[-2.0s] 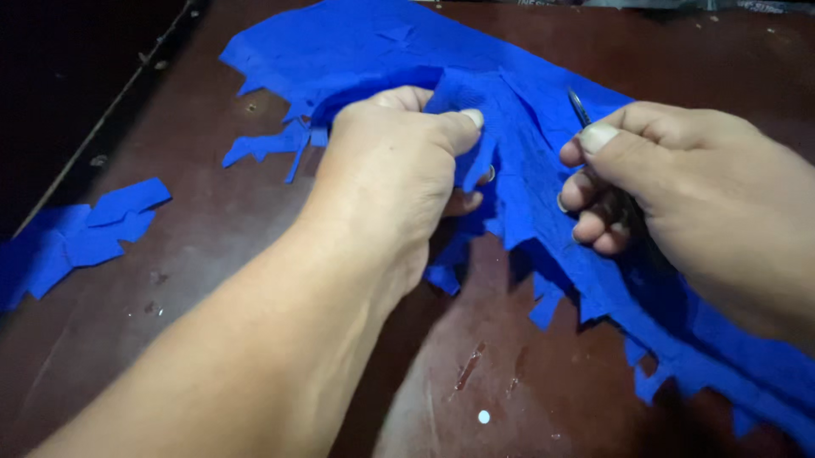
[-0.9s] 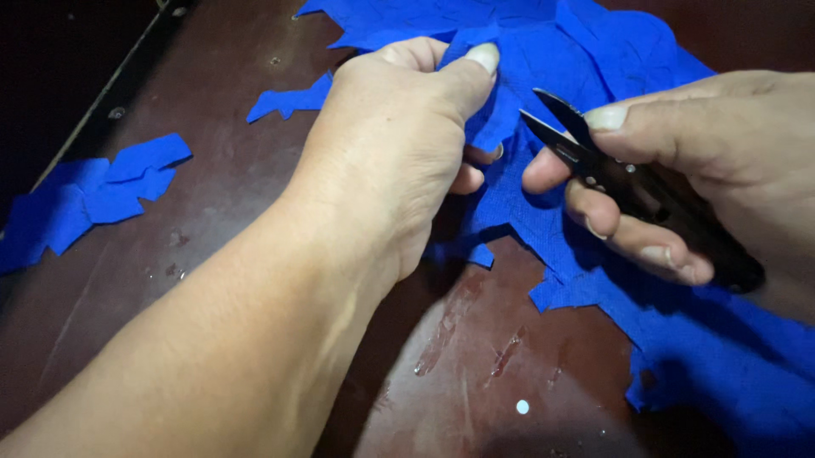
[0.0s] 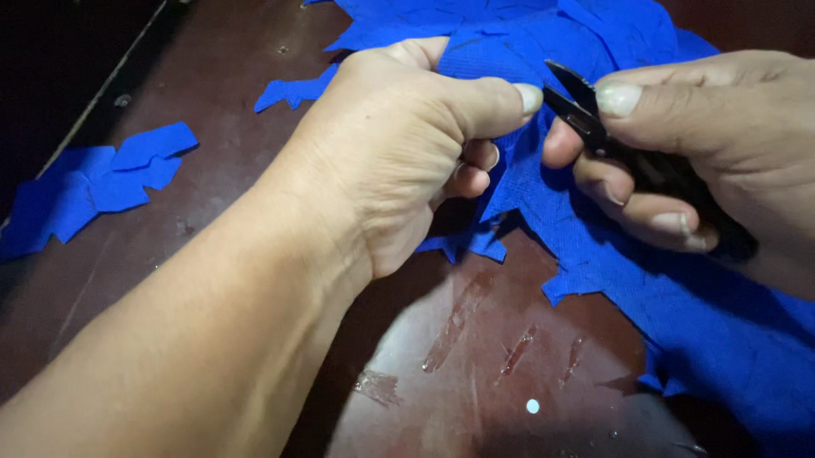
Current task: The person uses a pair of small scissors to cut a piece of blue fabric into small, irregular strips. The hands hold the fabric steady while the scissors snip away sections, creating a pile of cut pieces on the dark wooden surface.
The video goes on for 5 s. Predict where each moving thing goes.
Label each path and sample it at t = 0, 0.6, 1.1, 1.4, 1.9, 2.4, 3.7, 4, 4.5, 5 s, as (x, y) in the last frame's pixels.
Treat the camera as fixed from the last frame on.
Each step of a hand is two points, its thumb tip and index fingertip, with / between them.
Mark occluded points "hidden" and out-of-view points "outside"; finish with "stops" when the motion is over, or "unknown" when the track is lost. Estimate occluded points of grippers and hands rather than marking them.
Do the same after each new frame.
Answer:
black thread snips: (643, 163) (637, 161) (634, 167) (638, 166) (631, 157) (616, 151) (617, 103) (611, 108) (655, 117) (712, 122)
large blue fabric sheet: (586, 216) (586, 230) (585, 231) (589, 228) (588, 228) (591, 234) (615, 201) (612, 203) (625, 210) (652, 198)
small blue fabric piece: hidden hidden hidden hidden hidden hidden hidden hidden (478, 75) (504, 61)
left hand: (529, 103)/(495, 93) (541, 116)/(513, 108) (538, 125)/(517, 109) (537, 66)/(502, 67) (523, 74)/(490, 100) (530, 72)/(485, 105) (521, 92)/(487, 119) (522, 92)/(476, 114) (517, 67)/(481, 68) (520, 80)/(460, 69)
right hand: (595, 99)/(552, 156) (591, 93)/(544, 152) (578, 100)/(548, 161) (588, 93)/(549, 146) (582, 83)/(548, 147) (559, 70)/(591, 166) (555, 55)/(575, 126) (547, 58)/(572, 128) (627, 41)/(580, 94) (680, 49)/(628, 111)

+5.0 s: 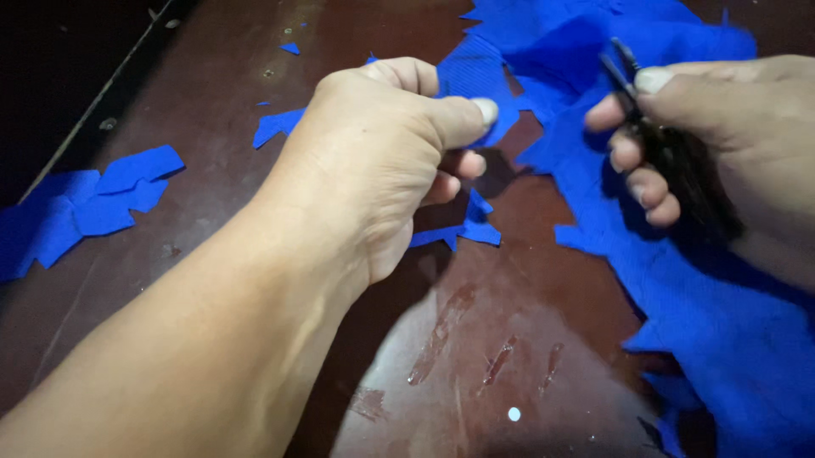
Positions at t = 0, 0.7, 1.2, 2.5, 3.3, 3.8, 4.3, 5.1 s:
black thread snips: (669, 142) (570, 182) (574, 122) (622, 109) (611, 128) (595, 138) (568, 130) (575, 130)
large blue fabric sheet: (624, 210) (620, 53) stops
small blue fabric piece: (476, 92) (467, 118) (487, 152) (490, 82) (477, 37) (468, 41) (459, 24) (486, 27)
left hand: (491, 108)/(436, 99) (472, 116)/(431, 125) (490, 174)/(483, 145) (488, 93)/(480, 120) (485, 42)/(454, 52) (480, 38)/(469, 63) (462, 21)/(456, 52) (488, 29)/(480, 53)
right hand: (637, 77)/(595, 132) (534, 117)/(487, 164) (513, 129)/(518, 119) (629, 35)/(560, 66) (610, 59)/(539, 83) (589, 75)/(526, 87) (552, 69)/(502, 118) (554, 59)/(504, 110)

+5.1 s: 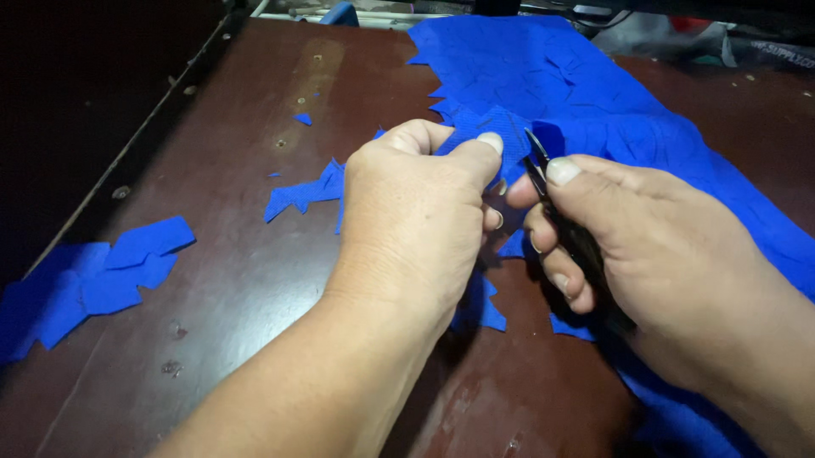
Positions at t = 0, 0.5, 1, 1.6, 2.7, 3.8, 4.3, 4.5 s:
small blue fabric piece: (490, 140) (477, 140) (491, 153) (493, 158) (506, 167) (472, 138) (482, 139) (486, 142)
left hand: (492, 141)/(485, 163) (484, 153)/(475, 168) (503, 167)/(474, 181) (506, 168)/(465, 185) (520, 177)/(478, 179) (480, 135)/(459, 159) (497, 149)/(469, 172) (501, 151)/(472, 173)
right hand: (553, 164)/(505, 202) (557, 177)/(510, 209) (549, 177)/(514, 217) (548, 177)/(514, 216) (550, 173)/(558, 231) (550, 173)/(498, 204) (550, 175)/(504, 213) (547, 173)/(508, 213)

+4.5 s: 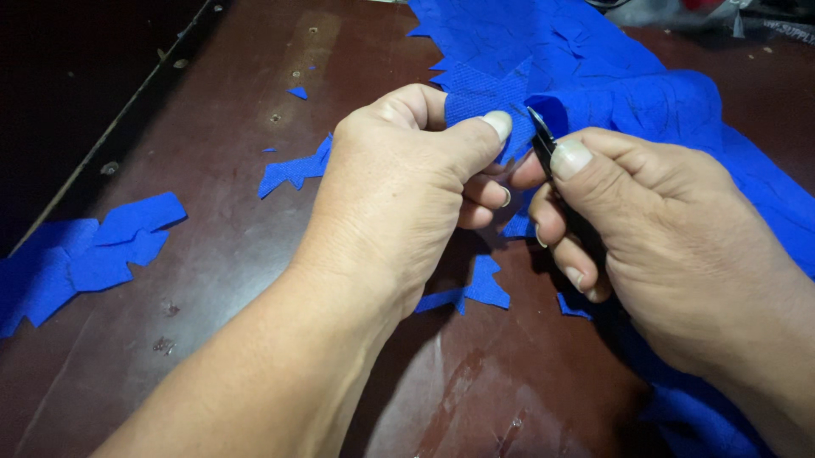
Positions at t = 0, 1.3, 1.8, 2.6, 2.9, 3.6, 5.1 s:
black thread snips: (570, 207) (564, 209) (562, 211) (569, 210) (571, 212) (561, 220) (547, 207)
small blue fabric piece: (490, 107) (493, 107) (495, 111) (488, 112) (482, 112) (484, 114) (502, 123)
left hand: (506, 117)/(475, 141) (493, 115)/(479, 135) (499, 122)/(477, 143) (488, 130)/(483, 117) (472, 128)/(472, 101) (478, 125)/(484, 116) (489, 122)/(484, 130)
right hand: (555, 141)/(513, 186) (553, 150)/(508, 190) (550, 148)/(509, 191) (557, 146)/(514, 188) (557, 152)/(508, 190) (546, 162)/(489, 198) (534, 160)/(515, 225)

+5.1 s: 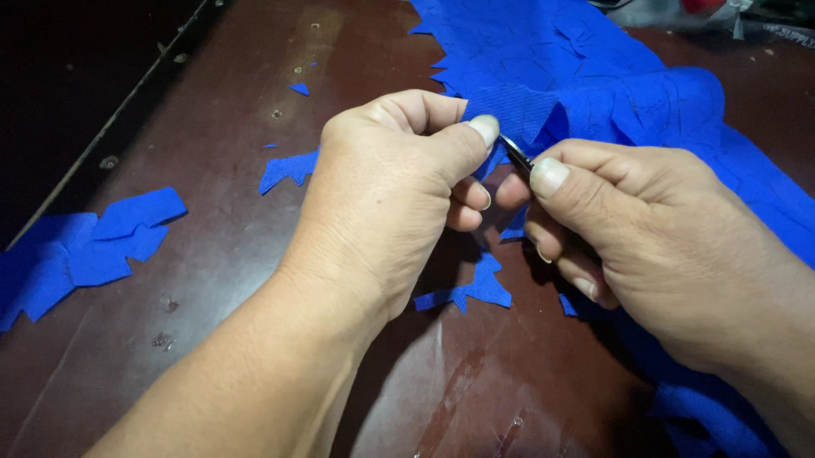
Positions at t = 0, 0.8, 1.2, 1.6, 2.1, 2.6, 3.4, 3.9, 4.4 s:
black thread snips: (550, 206) (551, 207) (549, 206) (546, 210) (570, 214) (568, 214) (583, 212) (568, 211) (568, 206)
small blue fabric piece: (507, 121) (507, 121) (506, 119) (507, 121) (504, 108) (515, 111) (483, 105) (507, 119) (511, 120)
left hand: (494, 120)/(489, 128) (490, 115)/(482, 131) (491, 113)/(485, 128) (489, 116)/(483, 127) (490, 120)/(477, 117) (501, 128)/(489, 125) (479, 111)/(464, 109) (507, 128)/(493, 113) (516, 135)/(495, 134)
right hand: (538, 159)/(518, 223) (539, 164)/(506, 213) (539, 165)/(508, 218) (530, 166)/(510, 222) (556, 153)/(525, 203) (551, 152)/(538, 222) (572, 149)/(514, 186) (556, 149)/(503, 191) (555, 143)/(541, 232)

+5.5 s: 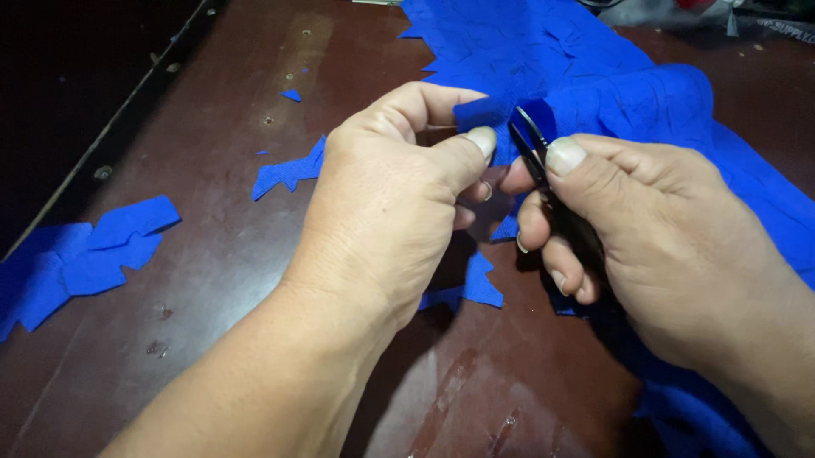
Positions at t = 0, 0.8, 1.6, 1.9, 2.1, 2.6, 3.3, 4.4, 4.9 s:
black thread snips: (560, 207) (548, 201) (580, 207) (576, 208) (582, 207) (564, 214) (558, 215) (563, 208) (555, 208)
small blue fabric piece: (490, 121) (503, 122) (474, 120) (481, 122) (483, 123) (478, 118) (480, 133) (490, 129) (498, 137)
left hand: (491, 134)/(501, 123) (504, 135)/(490, 154) (467, 138)/(480, 138) (465, 115)/(473, 135) (469, 123)/(491, 109) (467, 95)/(454, 132) (471, 113)/(461, 140) (484, 112)/(462, 144) (487, 118)/(478, 154)
right hand: (552, 144)/(499, 191) (535, 150)/(521, 211) (577, 140)/(514, 177) (567, 142)/(505, 179) (580, 141)/(514, 178) (541, 150)/(511, 216) (538, 154)/(503, 213) (546, 148)/(525, 214) (538, 148)/(541, 229)

